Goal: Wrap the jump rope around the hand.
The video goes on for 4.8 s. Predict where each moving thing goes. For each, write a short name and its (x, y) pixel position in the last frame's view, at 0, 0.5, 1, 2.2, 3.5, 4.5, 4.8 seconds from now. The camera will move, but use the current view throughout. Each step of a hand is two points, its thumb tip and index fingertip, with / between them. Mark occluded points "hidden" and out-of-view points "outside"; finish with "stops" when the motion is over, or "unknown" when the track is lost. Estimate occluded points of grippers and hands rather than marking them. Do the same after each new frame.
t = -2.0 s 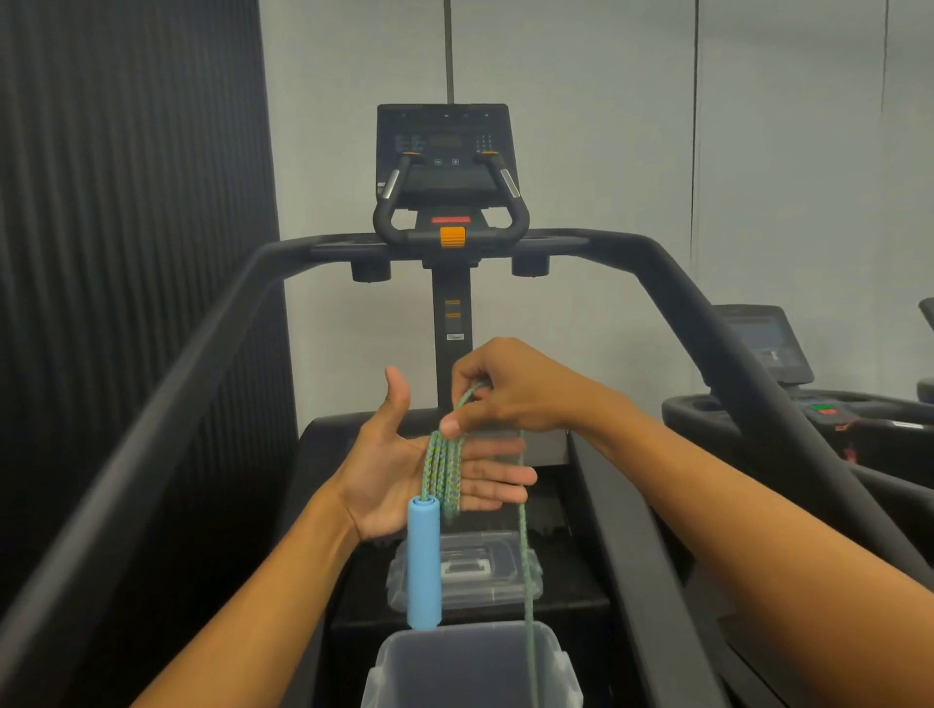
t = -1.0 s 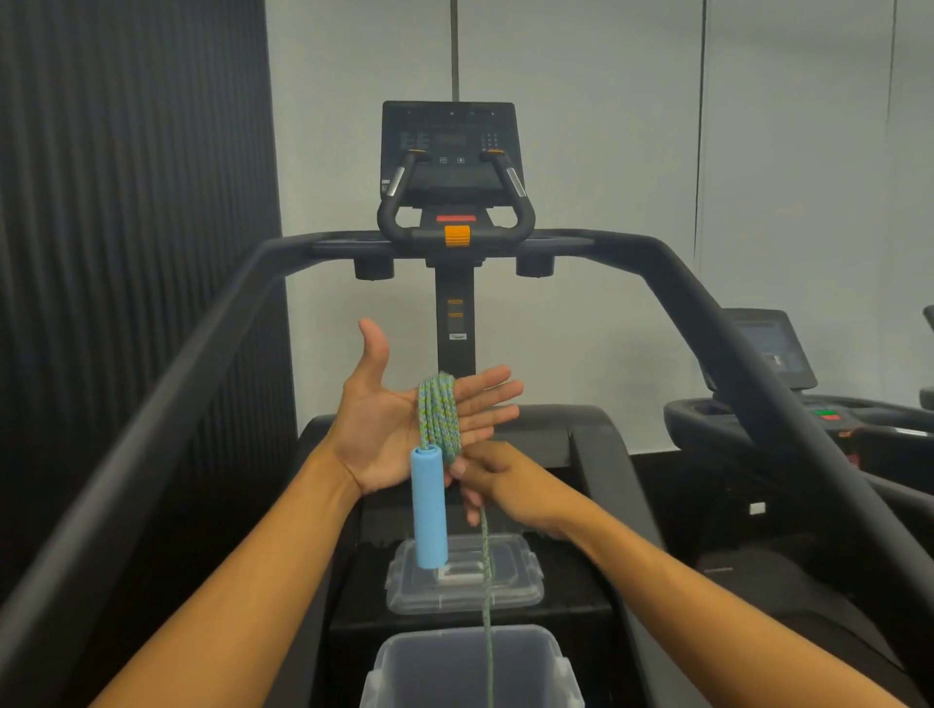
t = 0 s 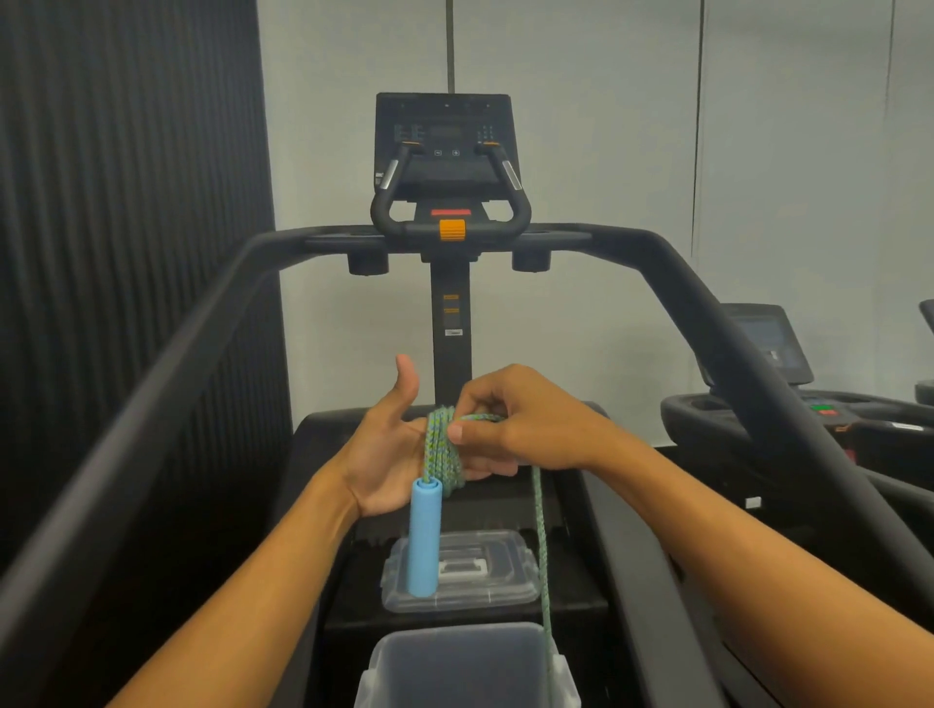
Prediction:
green jump rope with blue handles: (441, 455) (426, 444) (444, 470) (442, 423) (441, 476) (439, 430) (431, 437)
left hand: (418, 357)/(517, 420) (446, 388)/(486, 405) (436, 381)/(518, 436) (394, 333)/(508, 375) (475, 435)/(514, 459) (435, 360)/(498, 384) (422, 368)/(485, 396)
right hand: (450, 424)/(463, 437) (444, 491)/(458, 508) (451, 434)/(463, 429) (455, 463)/(445, 481) (446, 387)/(451, 391) (449, 490)/(448, 518) (448, 502)/(457, 522)

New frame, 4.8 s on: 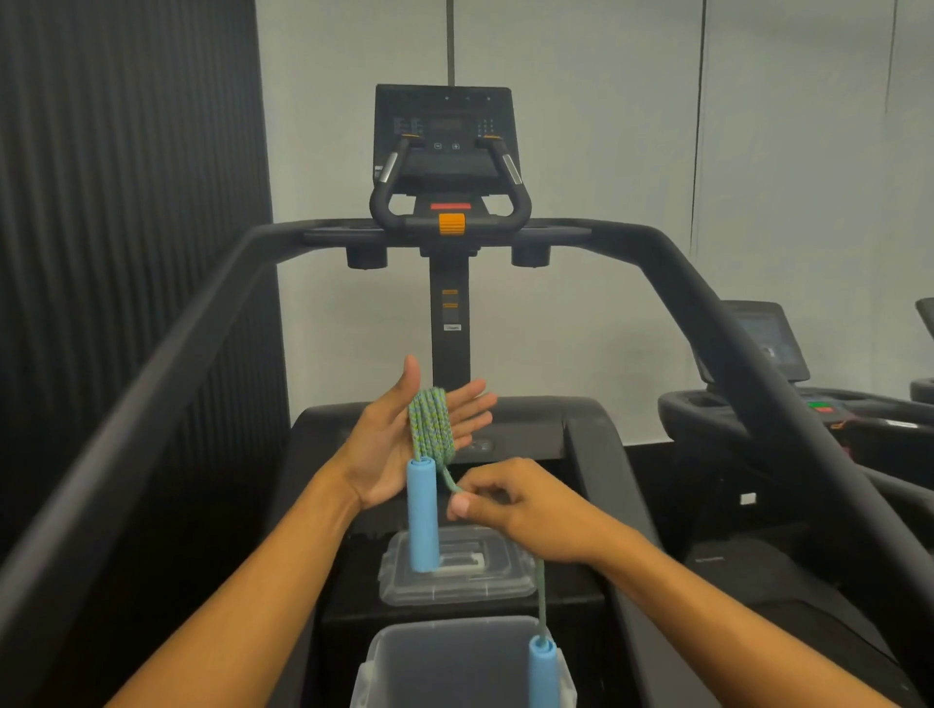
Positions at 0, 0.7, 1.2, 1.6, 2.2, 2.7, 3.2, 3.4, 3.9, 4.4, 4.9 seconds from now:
green jump rope with blue handles: (430, 431) (442, 469) (450, 451) (444, 444) (432, 424) (434, 446) (435, 440) (431, 446) (439, 430) (447, 415) (457, 408)
left hand: (423, 361)/(485, 390) (433, 390)/(504, 435) (448, 375)/(527, 424) (443, 372)/(512, 404) (432, 354)/(485, 374) (447, 382)/(489, 415) (462, 414)/(478, 441) (462, 426)/(485, 436) (460, 429)/(467, 446) (445, 397)/(450, 405) (452, 391)/(459, 393)
right hand: (448, 496)/(456, 516) (441, 404)/(452, 408) (456, 392)/(465, 417) (469, 437)/(436, 431) (453, 483)/(433, 480) (473, 445)/(432, 453) (452, 432)/(438, 451) (464, 446)/(447, 458) (478, 430)/(465, 429) (459, 399)/(455, 395) (460, 393)/(449, 397)

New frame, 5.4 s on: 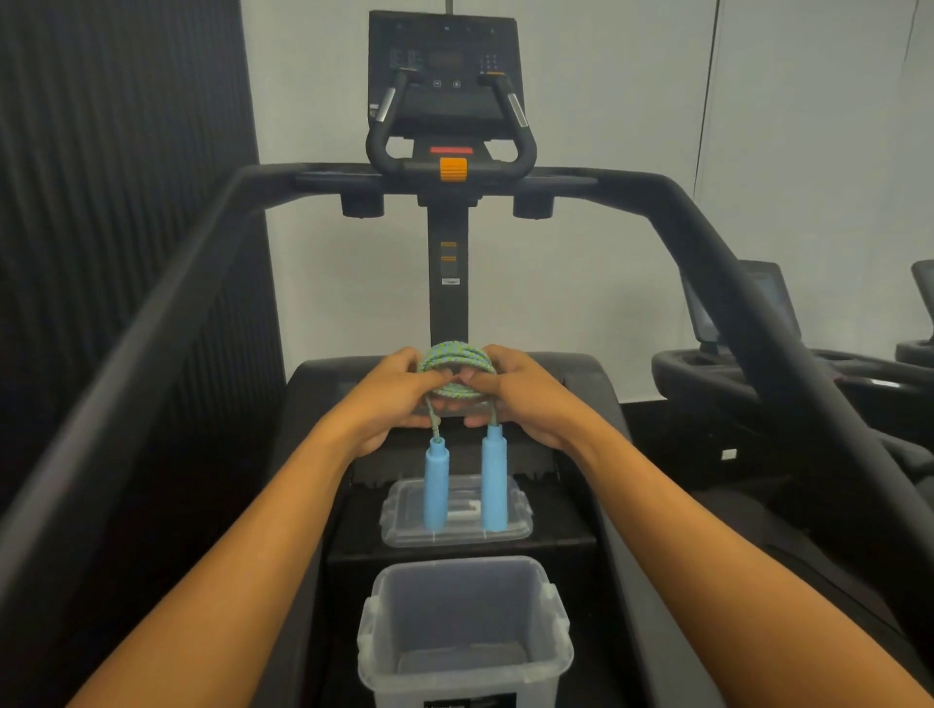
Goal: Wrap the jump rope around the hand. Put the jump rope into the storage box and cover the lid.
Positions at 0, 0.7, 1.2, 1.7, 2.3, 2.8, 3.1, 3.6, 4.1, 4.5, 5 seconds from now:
green jump rope with blue handles: (457, 377) (459, 464) (467, 586) (472, 668) (466, 686) (463, 690) (463, 690) (463, 690) (463, 690) (463, 690) hidden
clear plastic lid with white handle: (457, 511) (457, 511) (457, 511) (457, 511) (457, 511) (457, 511) (457, 511) (455, 507) (455, 518) (457, 574) (465, 613)
left hand: (453, 370)/(447, 372) (450, 466)/(446, 459) (460, 580)/(457, 571) (466, 648)/(460, 641) (463, 654)/(450, 667) (453, 593)/(442, 594) (445, 521)/(430, 519) (418, 512)/(397, 494) (419, 526)/(401, 507) (417, 593)/(390, 560) (428, 636)/(391, 594)
right hand: (459, 370)/(454, 372) (463, 472)/(463, 462) (471, 573)/(473, 568) (481, 652)/(480, 647) (469, 674)/(475, 680) (474, 586)/(477, 584) (472, 516)/(478, 502) (484, 503)/(503, 484) (486, 516)/(501, 498) (494, 573)/(508, 545) (504, 616)/(520, 588)

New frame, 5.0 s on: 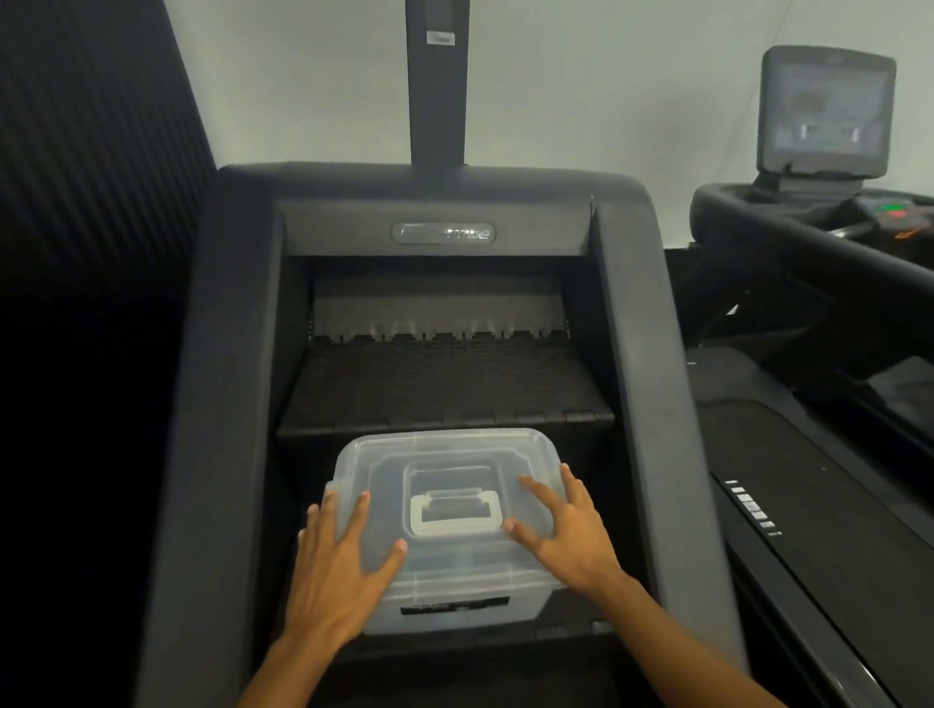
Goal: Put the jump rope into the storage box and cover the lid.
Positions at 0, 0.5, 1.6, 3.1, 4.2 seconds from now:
left hand: (403, 540)/(356, 485) (397, 535)/(358, 485) (429, 539)/(402, 475) (358, 495)/(332, 504) (349, 495)/(324, 498)
right hand: (504, 519)/(522, 476) (505, 515)/(518, 473) (546, 485)/(574, 492) (546, 487)/(550, 463) (543, 489)/(550, 464)

